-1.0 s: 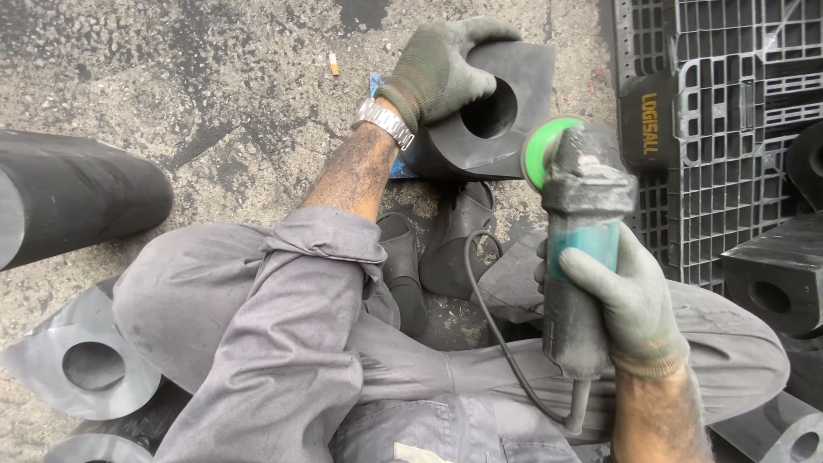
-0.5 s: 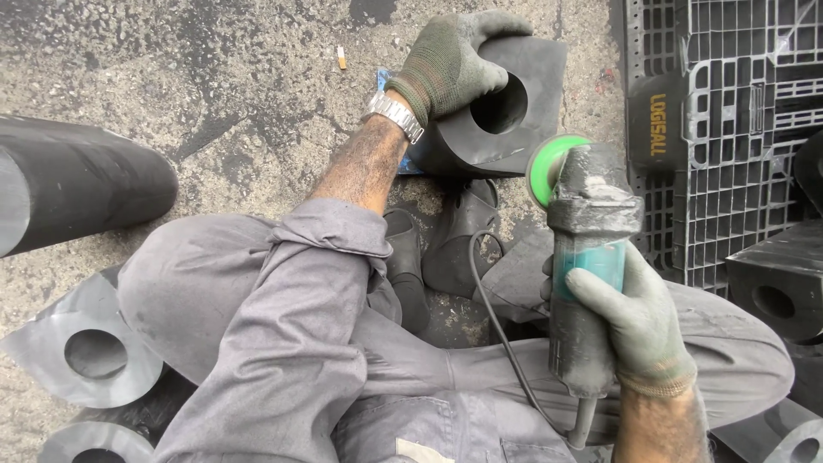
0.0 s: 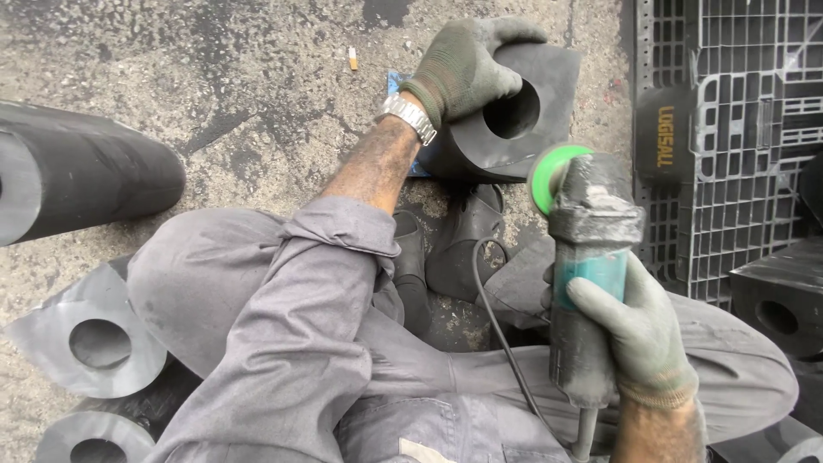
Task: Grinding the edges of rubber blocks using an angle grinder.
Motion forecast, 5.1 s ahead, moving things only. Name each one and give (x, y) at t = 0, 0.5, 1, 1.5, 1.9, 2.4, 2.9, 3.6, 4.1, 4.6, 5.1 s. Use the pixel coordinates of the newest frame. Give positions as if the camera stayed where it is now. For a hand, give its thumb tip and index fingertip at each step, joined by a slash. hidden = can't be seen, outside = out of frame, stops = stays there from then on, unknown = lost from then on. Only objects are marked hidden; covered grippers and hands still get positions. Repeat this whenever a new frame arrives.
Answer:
teal angle grinder with green disc: (590, 270) (570, 257) (572, 251) (586, 246) (573, 249) (591, 265) (585, 263) (570, 250) (559, 242) (558, 233) (652, 268)
left hand: (509, 82)/(536, 32) (511, 78)/(537, 29) (508, 78)/(536, 30) (508, 79)/(535, 31) (509, 77)/(535, 30) (507, 77)/(534, 29) (510, 76)/(539, 27) (517, 66)/(535, 30) (502, 37)/(531, 34) (477, 19)/(523, 35) (508, 39)/(528, 23)
right hand: (572, 281)/(566, 251) (555, 275)/(551, 246) (564, 269)/(558, 241) (573, 261)/(568, 235) (560, 267)/(555, 239) (575, 280)/(567, 251) (566, 278)/(561, 249) (554, 269)/(549, 236) (542, 261)/(539, 227) (542, 248)/(536, 220) (641, 281)/(626, 246)

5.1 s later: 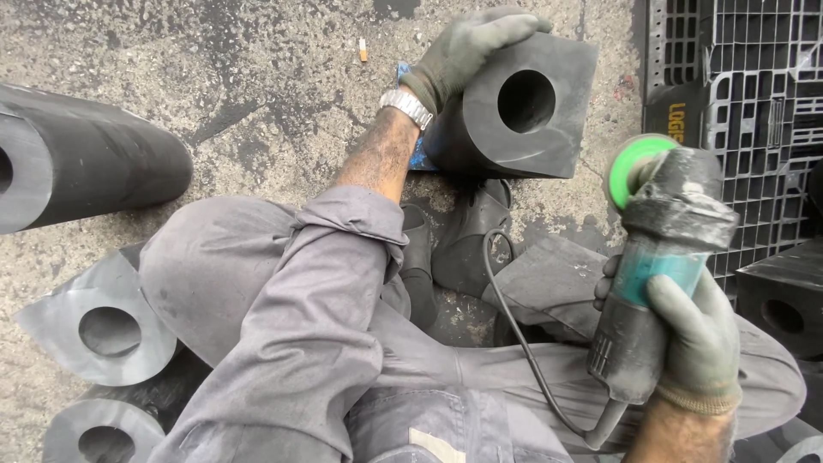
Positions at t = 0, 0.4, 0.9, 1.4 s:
teal angle grinder with green disc: (661, 264) (631, 241) (617, 237) (612, 259)
left hand: (523, 31)/(543, 16) (521, 73)/(564, 21) stops
right hand: (650, 276)/(635, 242) (628, 251)/(610, 224) (612, 244)/(592, 222) (611, 265)/(590, 243)

